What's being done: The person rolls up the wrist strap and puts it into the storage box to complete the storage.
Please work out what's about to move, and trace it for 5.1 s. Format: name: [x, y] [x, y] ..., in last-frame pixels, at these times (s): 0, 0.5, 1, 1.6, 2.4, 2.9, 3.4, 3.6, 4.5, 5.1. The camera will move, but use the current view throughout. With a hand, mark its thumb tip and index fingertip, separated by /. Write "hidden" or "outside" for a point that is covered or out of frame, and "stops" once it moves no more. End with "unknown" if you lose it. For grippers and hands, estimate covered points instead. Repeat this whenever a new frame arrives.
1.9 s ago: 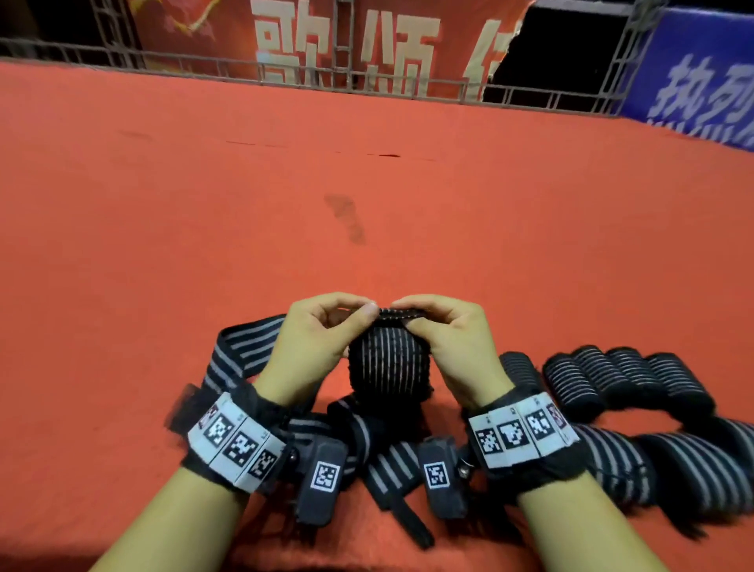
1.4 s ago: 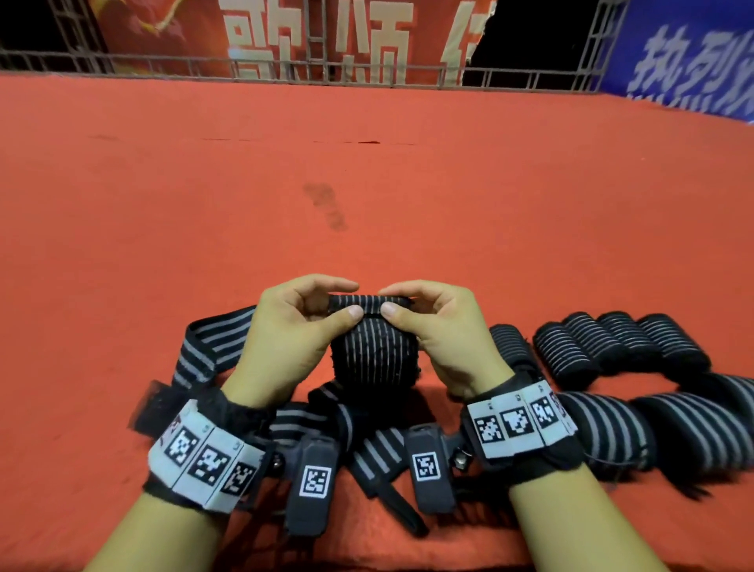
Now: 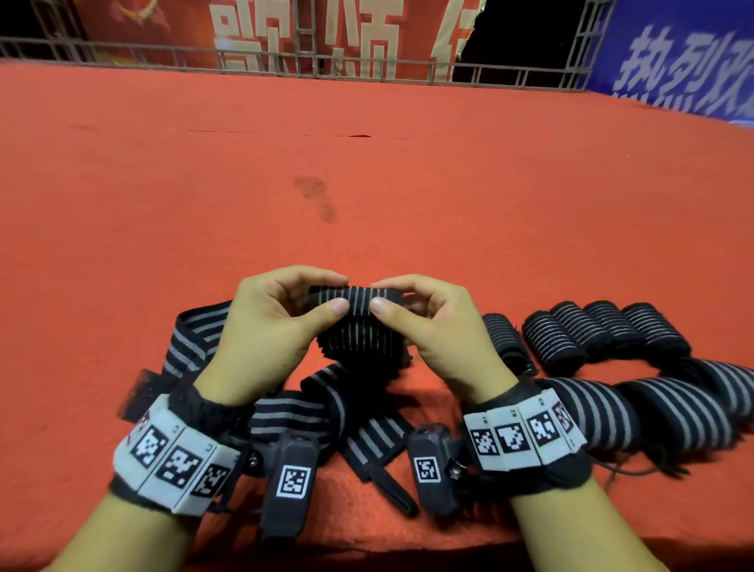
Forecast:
black wrist strap with thin white stripes: [358, 318] [362, 341] [362, 345] [362, 344] [366, 352] [360, 346] [354, 345] [356, 339] [362, 334] [358, 346]
left hand: [343, 304]/[344, 284] [348, 303]/[358, 300] [346, 316]/[355, 329] [354, 344]/[358, 303] [362, 329]/[364, 307] [351, 344]/[353, 309] [345, 326]/[353, 304] [348, 335]/[348, 303] [352, 301]/[360, 285] [357, 341]/[353, 311]
right hand: [374, 302]/[372, 290] [381, 328]/[378, 301] [382, 337]/[378, 312] [382, 331]/[381, 316] [382, 335]/[380, 316] [380, 330]/[381, 309] [376, 353]/[377, 320] [381, 325]/[382, 290] [388, 331]/[393, 286] [379, 326]/[381, 301]

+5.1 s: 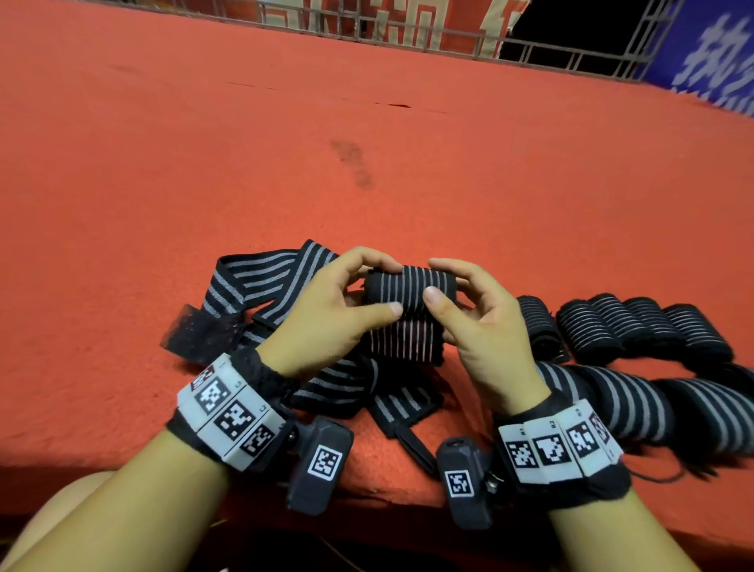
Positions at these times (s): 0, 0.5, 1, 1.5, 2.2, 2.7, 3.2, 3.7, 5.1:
black wrist strap with thin white stripes: [409, 303] [399, 284] [405, 272] [468, 291] [458, 321] [446, 335] [453, 320] stops
black wrist strap with wide grey stripes: [371, 387] [371, 387] [371, 387] [371, 387] [371, 387] [363, 379] [294, 342] [179, 271] [222, 384]
left hand: [399, 302]/[399, 272] [401, 285]/[387, 267] [418, 316]/[396, 287] [470, 331]/[477, 304] [441, 342]/[450, 339] [374, 364]/[365, 318] [292, 313]/[304, 291] [233, 289]/[244, 248] [252, 311]/[227, 232]
right hand: [424, 290]/[428, 266] [424, 296]/[442, 268] [413, 294]/[430, 261] [471, 306]/[481, 280] [467, 338]/[456, 318] [422, 341]/[419, 312] [377, 398]/[407, 355] [406, 263]/[392, 260] [334, 308]/[333, 268]

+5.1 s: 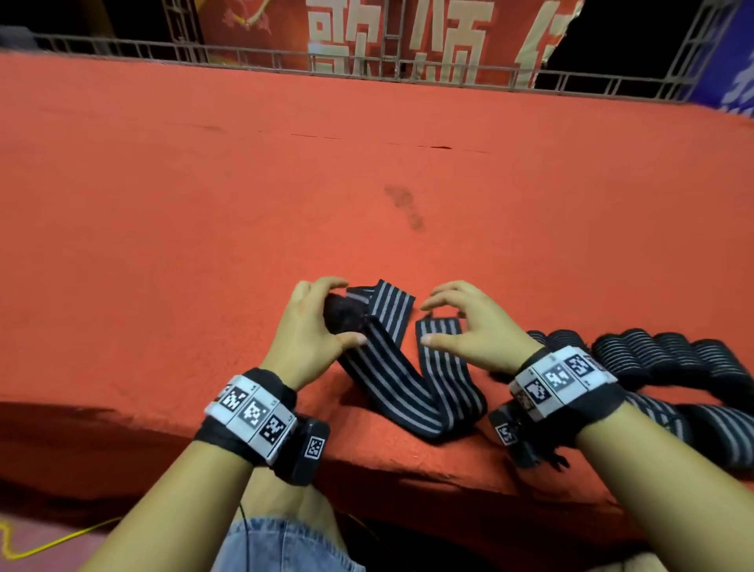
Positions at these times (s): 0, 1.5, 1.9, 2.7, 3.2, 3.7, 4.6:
black wrist strap with wide grey stripes: [401, 383] [370, 302] [348, 306] [376, 260] [430, 247] [420, 277] [418, 170]
black wrist strap with wide grey stripes: [389, 304] [470, 314] [463, 314] [467, 290] [469, 311] [448, 272] [473, 161]
left hand: [364, 339]/[348, 285] [363, 250]/[370, 254] [347, 181]/[305, 175] [369, 205]/[377, 197] [431, 224]/[426, 212] [423, 232]/[438, 221] [422, 35]/[445, 33]
right hand: [421, 338]/[418, 310] [497, 262]/[491, 249] [483, 261]/[477, 250] [498, 224]/[500, 193] [479, 240]/[487, 216] [475, 244]/[484, 226] [501, 25]/outside

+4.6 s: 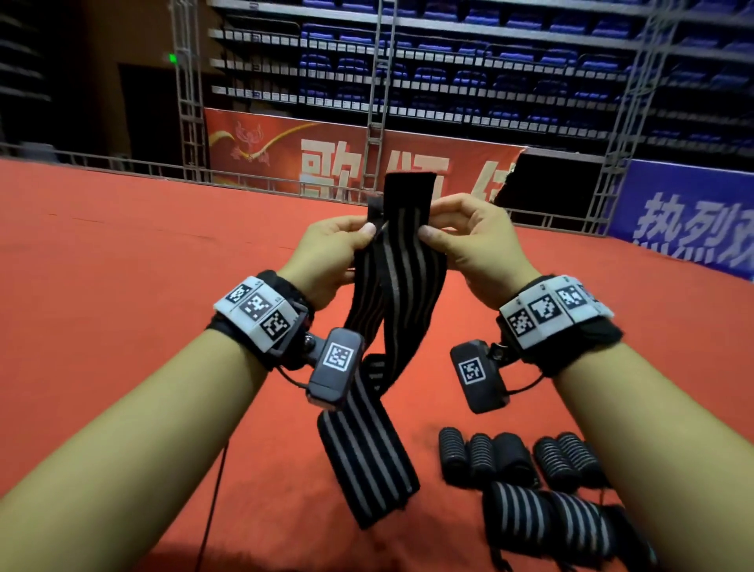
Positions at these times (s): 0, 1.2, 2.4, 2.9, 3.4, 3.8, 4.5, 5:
black wrist strap with wide grey stripes: [368, 307] [392, 338] [425, 355] [428, 333] [411, 283] [423, 290] [431, 289] [422, 257]
black wrist strap with wide grey stripes: [406, 301] [403, 324] [435, 341] [439, 318] [422, 274] [436, 276] [437, 282] [428, 251]
left hand: [372, 227]/[387, 226] [400, 279]/[406, 267] [439, 288]/[443, 285] [419, 281]/[395, 265] [387, 362]/[367, 337] [339, 371]/[354, 360] [406, 361]/[398, 348] [395, 361]/[393, 341]
right hand: [414, 232]/[423, 215] [413, 272]/[427, 240] [454, 242]/[467, 218] [452, 248]/[447, 238] [445, 215]/[436, 209] [467, 203]/[460, 196] [467, 195]/[458, 184] [465, 184]/[450, 170]

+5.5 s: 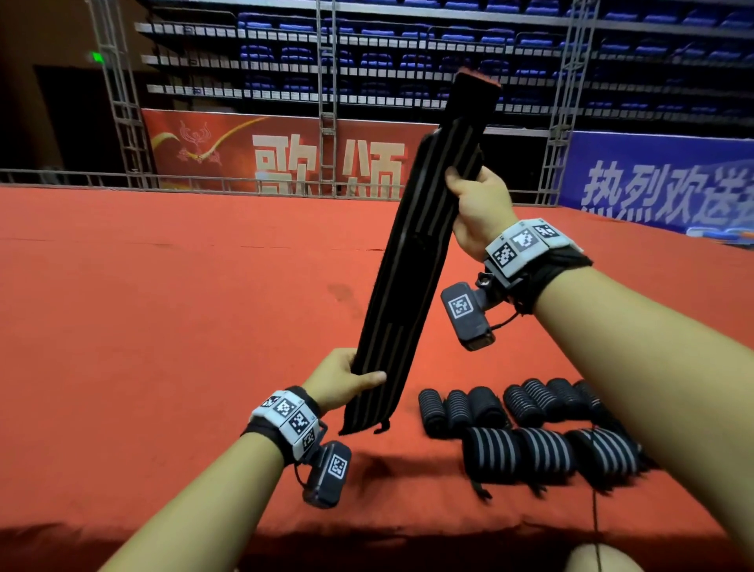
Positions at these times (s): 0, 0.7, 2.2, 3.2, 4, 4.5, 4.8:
black wrist strap with wide grey stripes: [408, 265] [389, 380] [390, 423] [383, 420] [384, 409] stops
black wrist strap with wide grey stripes: [412, 259] [392, 371] [393, 419] [386, 417] [387, 406] stops
left hand: [383, 374]/[383, 368] [367, 387]/[363, 357] [389, 394]/[391, 388] [380, 383]/[389, 373] [381, 385]/[375, 357] [388, 392]/[388, 377] [376, 368]/[388, 371]
right hand: [444, 174]/[436, 164] [401, 324]/[403, 316] [409, 383]/[395, 370] [392, 383]/[388, 368] [386, 386]/[386, 364] [400, 377]/[403, 355] [398, 386]/[391, 370]

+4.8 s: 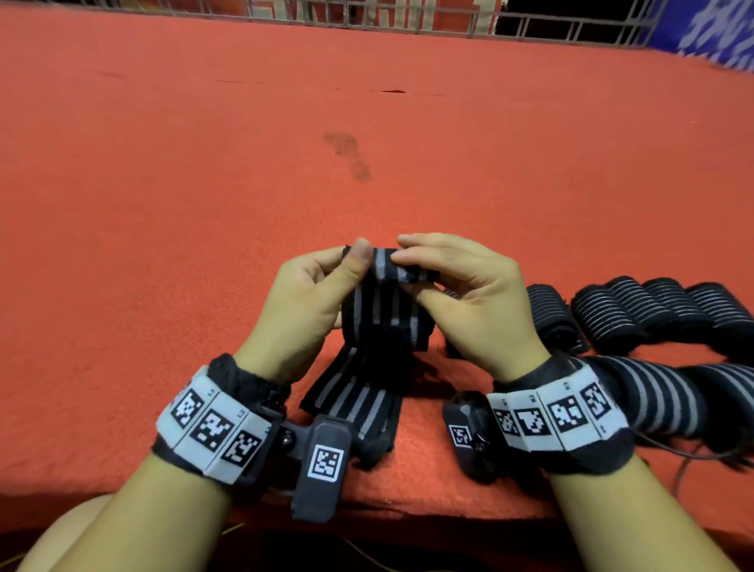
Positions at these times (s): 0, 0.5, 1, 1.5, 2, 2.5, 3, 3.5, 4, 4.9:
black wrist strap with wide grey stripes: [383, 318] [385, 312] [390, 304] [380, 306] [395, 284] [393, 293] [379, 307] [399, 286] [381, 300] [380, 287]
black wrist strap with wide grey stripes: [388, 313] [389, 306] [394, 298] [383, 300] [400, 278] [397, 287] [383, 301] [402, 280] [384, 294] [382, 282]
left hand: [367, 251]/[392, 256] [384, 279]/[370, 226] [387, 257]/[398, 272] [375, 278]/[368, 239] [389, 295]/[398, 270] [404, 297]/[398, 265] [366, 283]/[367, 243] [391, 266]/[398, 254] [361, 283]/[368, 239] [366, 278]/[362, 253]
right hand: [411, 283]/[398, 255] [398, 289]/[409, 248] [421, 278]/[421, 235] [400, 284]/[400, 242] [429, 253]/[451, 209] [412, 277]/[432, 233] [396, 285]/[406, 247] [409, 280]/[440, 225] [400, 275]/[407, 242] [391, 278]/[400, 233]

